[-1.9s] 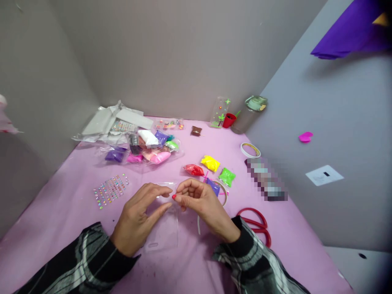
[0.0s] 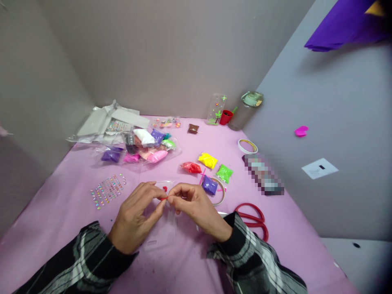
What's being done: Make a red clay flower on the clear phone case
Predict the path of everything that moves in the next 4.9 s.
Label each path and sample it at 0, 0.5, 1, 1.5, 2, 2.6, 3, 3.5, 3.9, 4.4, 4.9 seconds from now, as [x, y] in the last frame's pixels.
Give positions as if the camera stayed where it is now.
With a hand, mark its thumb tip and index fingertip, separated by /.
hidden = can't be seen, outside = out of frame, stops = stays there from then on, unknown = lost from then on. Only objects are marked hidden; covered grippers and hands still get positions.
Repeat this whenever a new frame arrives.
small red clay piece: [165, 198] [165, 195] [164, 196] [163, 197] [159, 194] [159, 195] [160, 193] [160, 192] [160, 192] [161, 193] [165, 198]
left hand: [162, 198]/[168, 201] [163, 197]/[165, 197] [163, 198]/[169, 197] [162, 197]/[166, 200] [161, 195]/[167, 194] [157, 192]/[159, 200] [160, 194]/[159, 193] [158, 191]/[163, 191] [160, 193]/[161, 194] [160, 192]/[165, 193] [164, 198]/[170, 194]
right hand: [165, 200]/[168, 202] [169, 192]/[164, 193] [166, 197]/[162, 196] [172, 193]/[174, 199] [175, 187]/[170, 188] [174, 188]/[173, 189] [174, 189]/[172, 191] [174, 189]/[170, 189] [174, 188]/[168, 187] [173, 188]/[172, 195] [167, 197]/[165, 195]

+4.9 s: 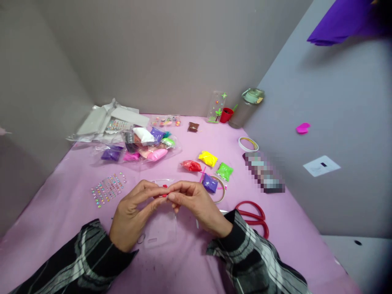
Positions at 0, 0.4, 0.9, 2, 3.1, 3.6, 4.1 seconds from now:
small red clay piece: hidden hidden [173, 193] [172, 190] [174, 190] [175, 187] [178, 186]
left hand: [163, 196]/[170, 192] [164, 199]/[171, 193] [160, 193]/[163, 192] [163, 194]/[159, 191] [160, 191]/[163, 188] [160, 191]/[158, 191] [160, 189]/[157, 193]
right hand: [167, 195]/[165, 193] [167, 199]/[167, 199] [171, 195]/[172, 196] [173, 187]/[171, 188] [170, 193]/[171, 190] [173, 187]/[175, 189] [172, 190]/[176, 187]

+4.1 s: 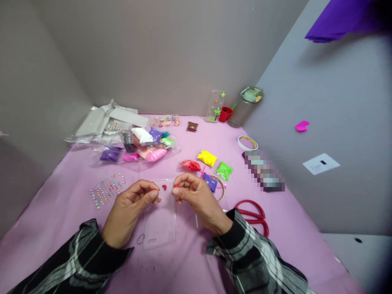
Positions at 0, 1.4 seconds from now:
left hand: [158, 189]/[156, 193] [160, 190]/[163, 186]
right hand: [171, 189]/[175, 187] [170, 189]/[167, 185]

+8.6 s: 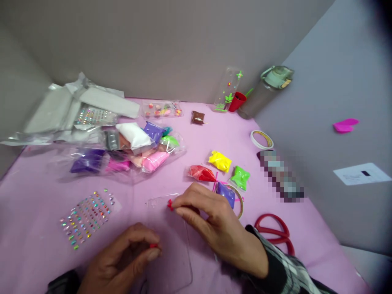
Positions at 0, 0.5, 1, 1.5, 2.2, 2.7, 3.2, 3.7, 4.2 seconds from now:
small red clay piece: [154, 246] [160, 255] [168, 266] [166, 266] [166, 267] [169, 262] [171, 269] hidden hidden
left hand: [157, 249]/[154, 249] [168, 288]/[152, 279] [168, 268]/[167, 264] [167, 265]/[166, 263] [166, 267]/[160, 271] [168, 258]/[165, 268] [156, 255]/[159, 260] [159, 260]/[160, 258] [170, 262]/[179, 251]
right hand: [177, 210]/[170, 211] outside/[142, 277] [162, 282]/[153, 271] [165, 286]/[160, 270] [167, 287]/[159, 273] [166, 286]/[162, 269] [161, 290]/[165, 271] outside/[169, 275] [167, 273]/[160, 245]

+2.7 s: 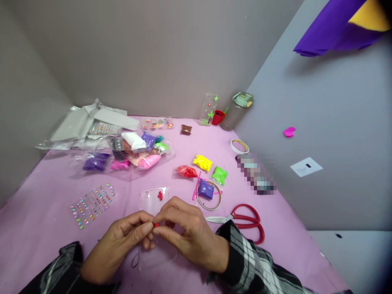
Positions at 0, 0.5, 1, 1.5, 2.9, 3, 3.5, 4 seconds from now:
small red clay piece: [156, 225] [156, 224] hidden hidden [174, 194] [174, 197] [171, 203] [167, 209]
left hand: [155, 221]/[154, 237] [147, 222]/[149, 228] [149, 223]/[149, 225] [157, 228]/[163, 217] [147, 220]/[152, 219] stops
right hand: [152, 232]/[150, 226] [149, 231]/[152, 228] [150, 233]/[155, 229] [153, 224]/[150, 214] [176, 191]/[172, 196] [176, 191]/[172, 199] [167, 203]/[170, 213] [160, 216]/[164, 209]

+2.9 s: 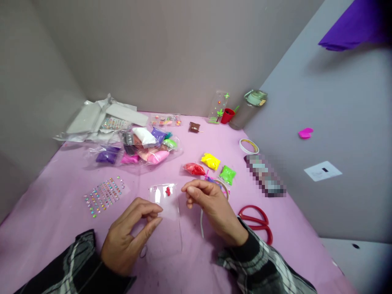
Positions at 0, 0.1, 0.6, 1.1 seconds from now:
small red clay piece: [183, 190] [183, 193] [180, 199] [177, 204]
right hand: [185, 187]/[181, 192] [185, 187]/[181, 195] [176, 198]/[179, 208] [170, 211]/[173, 204]

